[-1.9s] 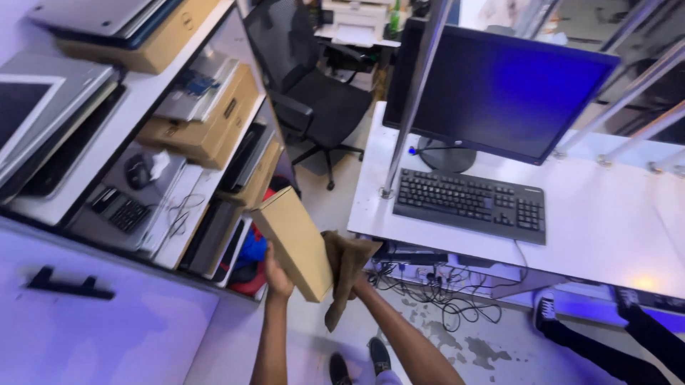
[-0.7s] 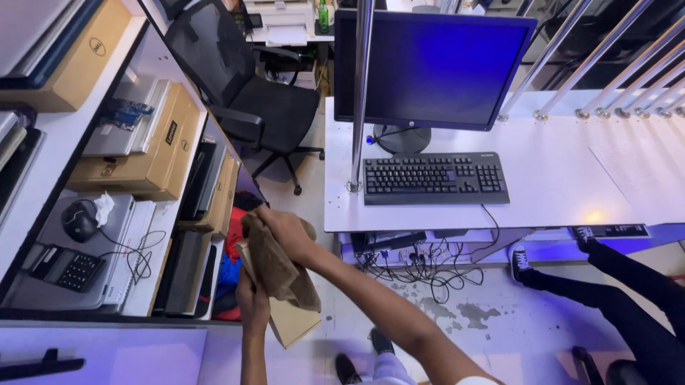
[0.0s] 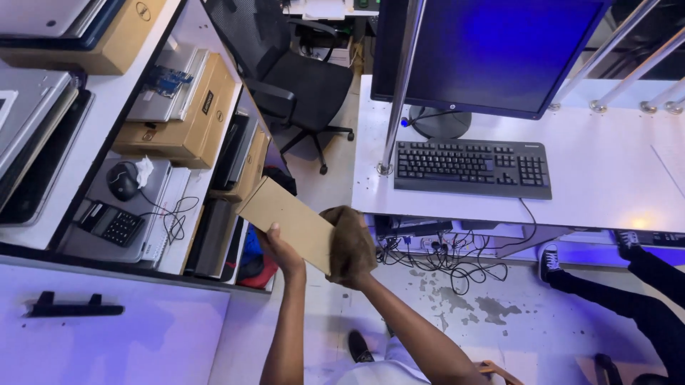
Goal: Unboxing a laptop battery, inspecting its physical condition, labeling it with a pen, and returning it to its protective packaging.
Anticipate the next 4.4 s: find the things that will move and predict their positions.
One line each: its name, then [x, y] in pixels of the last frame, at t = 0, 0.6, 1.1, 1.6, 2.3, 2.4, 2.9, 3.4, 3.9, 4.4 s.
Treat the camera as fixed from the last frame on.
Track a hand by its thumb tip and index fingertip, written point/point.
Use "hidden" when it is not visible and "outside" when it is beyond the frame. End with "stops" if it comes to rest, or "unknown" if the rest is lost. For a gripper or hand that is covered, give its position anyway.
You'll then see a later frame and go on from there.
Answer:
brown cardboard box: [293, 227] [310, 224] [306, 228] [306, 241] [312, 232] [307, 226] [351, 219] [392, 226] [421, 236] [436, 239]
brown cleaning cloth: [350, 246] [363, 250] [355, 250] [316, 215] [348, 238] [356, 252] [411, 244] [436, 275] [492, 273] [494, 282]
left hand: [277, 217]/[260, 211] [284, 216]/[288, 216] [290, 218]/[307, 212] [292, 219]/[302, 214] [293, 221]/[307, 213] [288, 220]/[304, 208] [334, 213]/[332, 207] [403, 216]/[380, 219] [420, 227]/[403, 226] [423, 229]/[431, 216]
right hand: [330, 222]/[336, 220] [360, 227]/[358, 224] [351, 217]/[347, 221] [318, 185]/[311, 194] [334, 211]/[348, 219] [343, 219]/[354, 226] [419, 217]/[388, 225] [441, 258]/[448, 255] [459, 256]/[495, 245] [468, 248]/[489, 234]

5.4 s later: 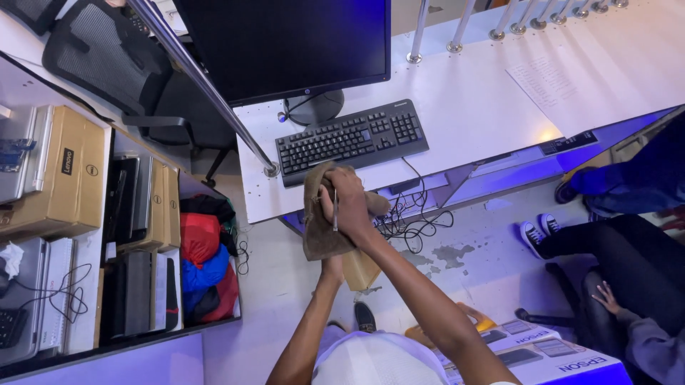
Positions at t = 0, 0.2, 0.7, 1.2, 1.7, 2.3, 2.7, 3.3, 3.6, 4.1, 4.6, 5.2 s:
brown cardboard box: [358, 267] [355, 268] [336, 212] [313, 214] [313, 240] [254, 305] outside outside outside [380, 303] [385, 249] [364, 227]
brown cleaning cloth: [324, 216] [325, 217] [363, 209] [367, 249] [362, 255] [306, 323] [218, 362] outside [328, 344] [407, 300] [405, 259] [394, 281]
ballpoint pen: [335, 211] [340, 233] [378, 195] [381, 224] [385, 256] [324, 321] [243, 376] outside [357, 364] [416, 321] [421, 274] [408, 287]
left hand: [328, 221]/[325, 201] [334, 220]/[333, 206] [310, 197]/[325, 195] [282, 207]/[297, 192] [273, 231]/[290, 219] [241, 307]/[243, 284] outside outside outside [358, 304]/[360, 305] [368, 256]/[371, 262] [352, 236]/[356, 244]
right hand: [318, 187]/[321, 176] [316, 199]/[315, 190] [371, 180]/[368, 177] [380, 224]/[370, 221] [367, 232]/[371, 225] [297, 299]/[323, 283] [215, 362]/[226, 342] outside [337, 339]/[336, 336] [415, 296]/[417, 287] [411, 245]/[413, 242] [388, 261]/[395, 256]

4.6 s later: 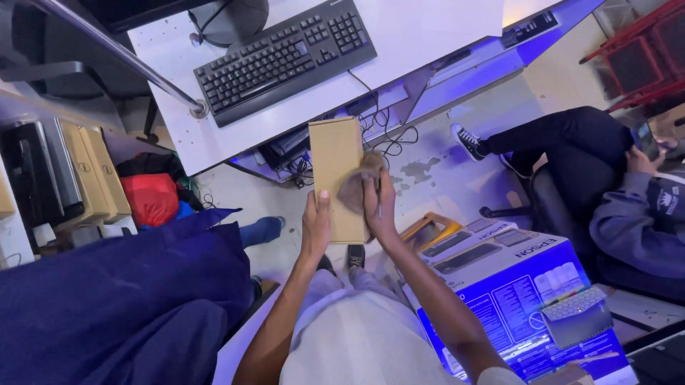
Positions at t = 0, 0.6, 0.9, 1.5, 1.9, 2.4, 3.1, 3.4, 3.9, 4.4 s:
brown cardboard box: [338, 180] [312, 159] [315, 154] [307, 167] [309, 153] [304, 146] [294, 133] [304, 144] [276, 114] [311, 92]
brown cleaning cloth: [361, 186] [356, 206] [369, 184] [370, 203] [310, 223] [289, 160] [305, 162] [297, 113] [274, 54] [326, 41]
ballpoint pen: [379, 198] [368, 214] [391, 202] [372, 231] [332, 231] [313, 180] [346, 202] [334, 132] [348, 151] [380, 128]
left hand: [322, 190]/[328, 195] [300, 172]/[309, 179] [284, 159]/[314, 148] [270, 157]/[298, 139] [278, 153]/[321, 153] [291, 175]/[322, 161] [275, 146]/[307, 134] [271, 127]/[300, 119] [236, 99]/[269, 88] [272, 58]/[305, 56]
right hand: [364, 170]/[367, 166] [342, 192]/[351, 185] [365, 175]/[364, 170] [350, 211]/[357, 204] [311, 202]/[313, 197] [295, 155]/[294, 138] [325, 170]/[317, 150] [318, 111]/[319, 91] [329, 125]/[334, 120] [363, 100]/[361, 99]

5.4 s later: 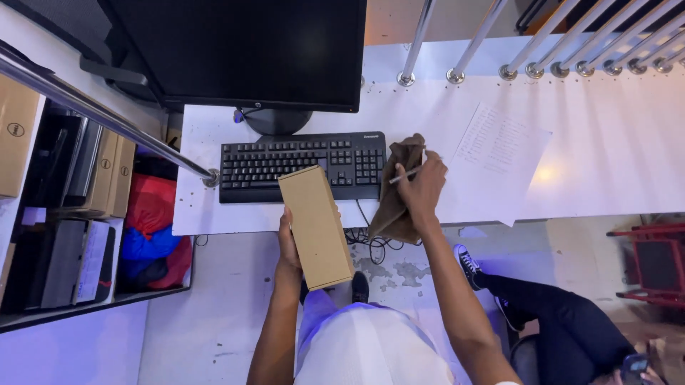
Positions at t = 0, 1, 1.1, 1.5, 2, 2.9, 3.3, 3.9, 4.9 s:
brown cardboard box: [316, 227] [376, 219] [376, 221] [346, 218] [354, 202] [349, 208] [366, 195] [362, 167] [375, 170]
brown cleaning cloth: [397, 192] [427, 186] stops
ballpoint pen: [406, 175] [418, 240] [421, 248] [371, 271] hidden hidden hidden [429, 170] [504, 178]
clear air-cushion sleeve: hidden hidden hidden [367, 196] [368, 186] [356, 179] [381, 157] [403, 170] [463, 175]
black laptop battery: hidden hidden hidden [369, 210] [368, 198] [358, 191] [374, 186] [399, 178] [463, 186]
left hand: [292, 202]/[327, 200] [348, 191]/[378, 195] [347, 194]/[377, 199] [344, 189]/[375, 189] [330, 179]/[361, 168] [329, 177]/[347, 174] [335, 168]/[339, 159] [372, 208]/[351, 165] [466, 192]/[454, 176]
right hand: [400, 168]/[424, 156] [393, 221]/[410, 226] [394, 219]/[408, 229] [346, 253]/[363, 244] [357, 216]/[372, 207] [346, 197]/[366, 189] [371, 179]/[384, 177] [409, 147]/[427, 157] [477, 157]/[489, 165]

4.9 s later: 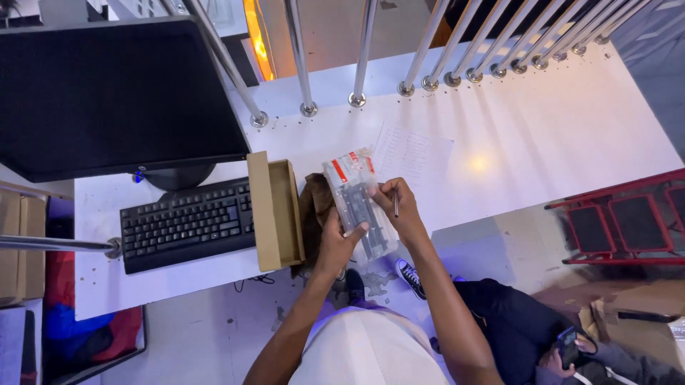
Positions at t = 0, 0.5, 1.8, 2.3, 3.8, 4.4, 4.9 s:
ballpoint pen: [396, 203] [436, 238] [446, 209] [466, 201] [478, 192] [479, 132] [470, 111]
clear air-cushion sleeve: [360, 205] [366, 198] [389, 210] [387, 193] [398, 190] [402, 156] [397, 141]
black laptop battery: [362, 216] [377, 203] [395, 215] [395, 192] [397, 195] [368, 196] [356, 200]
left hand: [365, 221]/[354, 205] [368, 195]/[349, 181] [347, 207]/[365, 212] [333, 190]/[343, 183] [350, 189]/[361, 194] [339, 203]/[348, 204] [333, 205]/[355, 219]
right hand: [367, 186]/[382, 191] [404, 219]/[412, 203] [422, 190]/[409, 178] [445, 172]/[442, 165] [431, 170]/[448, 165] [441, 109]/[435, 109] [435, 86]/[426, 89]

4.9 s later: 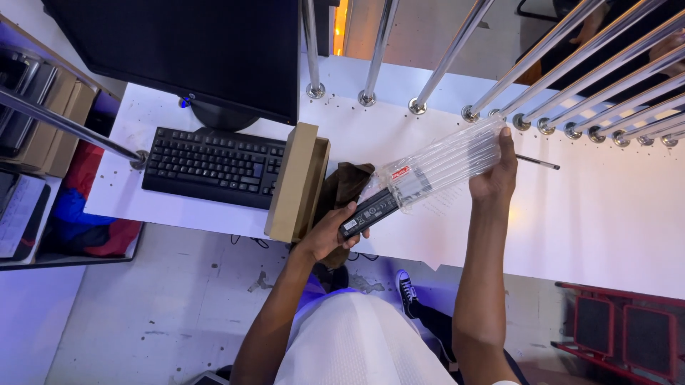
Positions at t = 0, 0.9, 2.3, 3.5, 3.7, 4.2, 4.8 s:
ballpoint pen: [533, 161] [524, 159] [445, 244] [436, 217] [423, 215] stops
clear air-cushion sleeve: [444, 163] [453, 140] [394, 140] stops
black laptop battery: [381, 204] [373, 212] [382, 192] [408, 166] stops
white sheet of paper with writing: [432, 214] [432, 214] [420, 216] [423, 192] stops
left hand: [357, 200]/[373, 222] [359, 230]/[375, 216] [404, 195]/[398, 189] [413, 162]/[417, 169] [413, 160]/[417, 165] [411, 169]/[415, 175] [410, 168]/[415, 177]
right hand: [507, 123]/[496, 123] [492, 130]/[483, 136] [434, 225]/[440, 222] [419, 215]/[414, 214] [410, 210]/[409, 208] stops

